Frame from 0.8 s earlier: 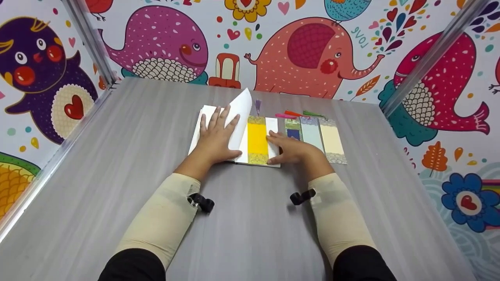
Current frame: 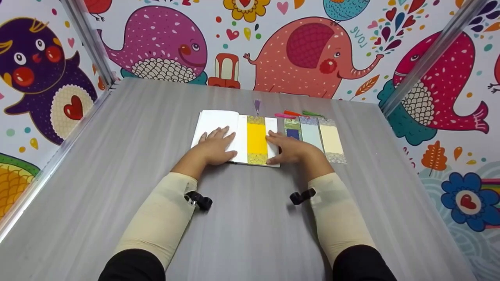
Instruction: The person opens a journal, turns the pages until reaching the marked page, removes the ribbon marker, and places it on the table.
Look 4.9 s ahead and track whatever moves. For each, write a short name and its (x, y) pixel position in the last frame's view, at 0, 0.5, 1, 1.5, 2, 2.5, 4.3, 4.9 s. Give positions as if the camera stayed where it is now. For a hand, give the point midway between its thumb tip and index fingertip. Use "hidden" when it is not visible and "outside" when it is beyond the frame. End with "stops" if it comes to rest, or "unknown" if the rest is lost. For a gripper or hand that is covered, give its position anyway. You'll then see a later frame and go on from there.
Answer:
yellow bookmark with purple tassel: (257, 140) (256, 140) (263, 141) (268, 142) (270, 141) (275, 136) (350, 144) (351, 144)
right hand: (264, 152) (250, 148) (254, 152) (260, 150) (270, 143) (284, 134) (360, 142) (316, 129)

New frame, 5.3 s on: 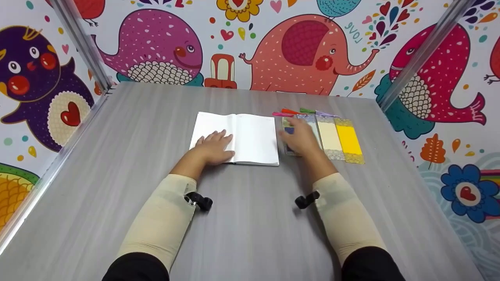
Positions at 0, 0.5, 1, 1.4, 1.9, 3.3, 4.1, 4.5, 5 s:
black-covered journal: (235, 138) (235, 138) (235, 138) (235, 138) (235, 137) (237, 136) (249, 137) (249, 137) (253, 135)
right hand: (282, 128) (254, 146) unknown

